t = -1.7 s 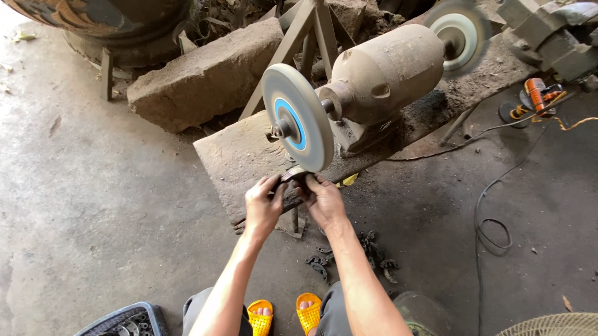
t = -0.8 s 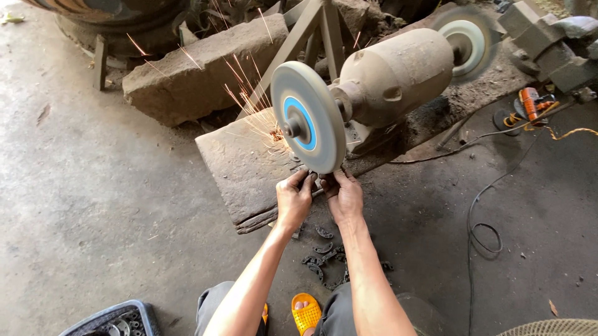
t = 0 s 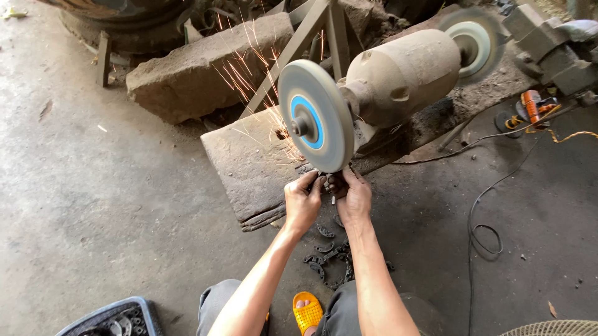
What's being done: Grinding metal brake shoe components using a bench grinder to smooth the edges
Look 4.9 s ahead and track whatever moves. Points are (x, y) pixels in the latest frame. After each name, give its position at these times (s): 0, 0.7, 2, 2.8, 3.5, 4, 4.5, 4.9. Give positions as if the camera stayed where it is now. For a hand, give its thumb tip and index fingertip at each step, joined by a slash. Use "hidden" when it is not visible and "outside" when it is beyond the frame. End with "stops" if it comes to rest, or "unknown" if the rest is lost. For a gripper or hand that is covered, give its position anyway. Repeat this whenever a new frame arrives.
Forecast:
curved metal brake shoe: (326, 175) (334, 174) (323, 172) (320, 174) (309, 173) (310, 171) (311, 172) (307, 176)
left hand: (321, 179)/(323, 176) (329, 176)/(333, 176) (320, 180)/(321, 178) (311, 175)/(313, 174) (306, 193)/(310, 189) (294, 180)/(301, 173) (296, 182)/(303, 175) (292, 192)/(298, 187)
right hand: (345, 160)/(342, 163) (353, 160)/(349, 164) (343, 165)/(340, 168) (335, 174)/(331, 176) (321, 167)/(319, 169) (325, 174)/(322, 172) (328, 171)/(327, 170) (319, 175)/(318, 175)

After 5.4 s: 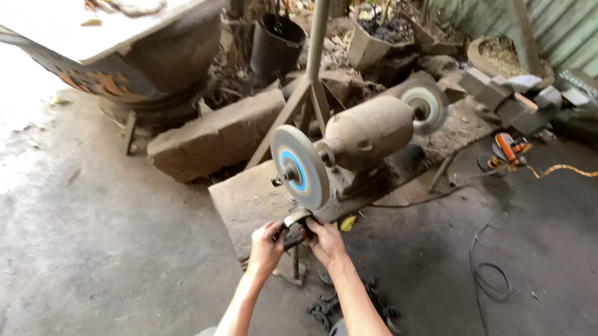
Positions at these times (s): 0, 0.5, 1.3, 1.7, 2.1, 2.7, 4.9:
curved metal brake shoe: (296, 217) (289, 207) (289, 202) (286, 201) (264, 241) outside hidden
left hand: (284, 233)/(286, 224) (280, 221)/(282, 219) (283, 210)/(283, 208) (276, 213)/(277, 210) (263, 268)/(264, 261) outside outside
right hand: (310, 221)/(306, 219) (300, 208)/(299, 207) (304, 203)/(304, 203) (299, 204)/(299, 204) (270, 233)/(267, 231) (287, 274)/(284, 273) (395, 238)/(394, 233)

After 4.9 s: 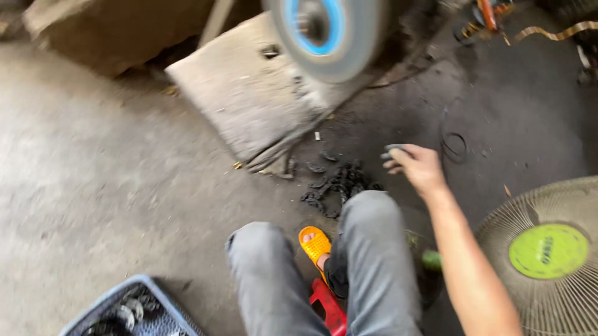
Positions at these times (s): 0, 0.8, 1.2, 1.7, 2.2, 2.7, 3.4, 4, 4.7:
curved metal brake shoe: hidden hidden (368, 186) (353, 136) (316, 122) (296, 113) (296, 113) (308, 112) (302, 111)
left hand: (121, 311)/(116, 310) (343, 177)/(341, 165) (333, 183)/(329, 173) (339, 158)/(333, 137) (310, 140)/(310, 143) (293, 116)/(295, 117) (291, 112)/(294, 114) (302, 117)/(305, 116) (299, 119)/(302, 117)
right hand: (394, 153)/(391, 148) (358, 201)/(357, 197) (358, 185)/(361, 184) (357, 145)/(353, 140) (316, 121)/(313, 119) (306, 114)/(306, 111) (303, 107)/(307, 107) (317, 102)/(317, 101) (312, 105)/(311, 105)

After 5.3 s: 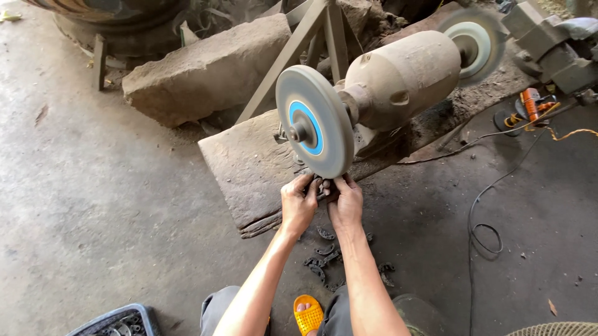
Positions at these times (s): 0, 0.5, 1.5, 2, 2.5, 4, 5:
curved metal brake shoe: (323, 180) (310, 171) (321, 172) (309, 172) (315, 170) (312, 169) (305, 170)
left hand: (318, 180)/(320, 181) (301, 185)/(305, 182) (317, 182)/(319, 181) (304, 188)/(304, 183) (311, 182)/(314, 179) (305, 183)/(307, 181) (297, 188)/(298, 182)
right hand: (334, 170)/(335, 169) (317, 170)/(318, 168) (331, 169)/(330, 168) (317, 173)/(319, 172) (325, 168)/(324, 169) (317, 169)/(317, 169) (311, 172)/(310, 170)

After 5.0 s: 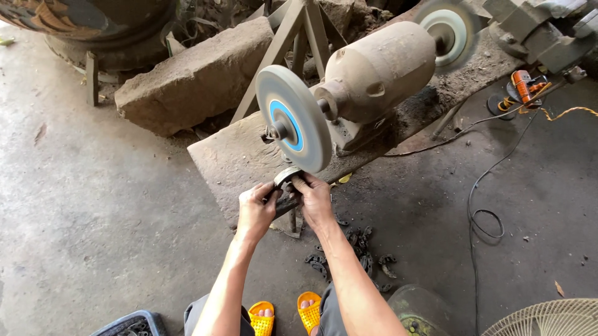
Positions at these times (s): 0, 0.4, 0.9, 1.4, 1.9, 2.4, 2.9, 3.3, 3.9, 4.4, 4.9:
curved metal brake shoe: (287, 175) (287, 172) (284, 172) (289, 175) (302, 174) (304, 177) (311, 179) (299, 179) (303, 174) (308, 177) (285, 178)
left hand: (280, 193)/(281, 187) (279, 190)/(281, 185) (274, 191)/(275, 187) (282, 192)/(282, 188) (294, 185)/(297, 182) (299, 187)/(301, 182) (306, 183)/(307, 180) (287, 193)/(290, 188) (299, 183)/(300, 181) (304, 185)/(305, 181) (274, 195)/(275, 188)
right hand: (293, 176)/(293, 174) (292, 172)/(290, 171) (289, 176)/(288, 173) (295, 178)/(296, 174) (314, 172)/(314, 170) (314, 169)/(315, 167) (325, 166)/(326, 165) (305, 177)/(305, 174) (316, 169)/(317, 166) (319, 169)/(320, 165) (291, 179)/(291, 174)

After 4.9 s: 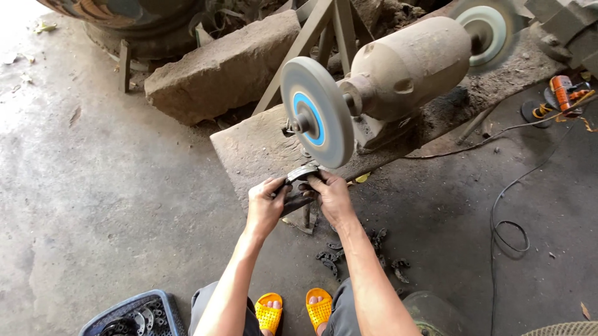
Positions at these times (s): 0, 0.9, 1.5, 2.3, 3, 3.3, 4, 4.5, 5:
curved metal brake shoe: (302, 173) (300, 166) (301, 170) (306, 171) (323, 174) (310, 175) (321, 174) (313, 173) (303, 213)
left hand: (290, 188)/(292, 182) (288, 181)/(291, 177) (291, 189)/(294, 182) (294, 186)/(297, 180) (318, 184)/(320, 180) (306, 192)/(310, 188) (310, 178)/(314, 175) (300, 189)/(303, 182) (307, 242)/(307, 233)
right hand: (308, 174)/(308, 169) (307, 168)/(305, 166) (308, 169)/(308, 168) (313, 173)/(311, 170) (336, 170)/(333, 172) (318, 168)/(315, 172) (332, 173)/(332, 171) (319, 171)/(319, 169) (302, 204)/(298, 200)

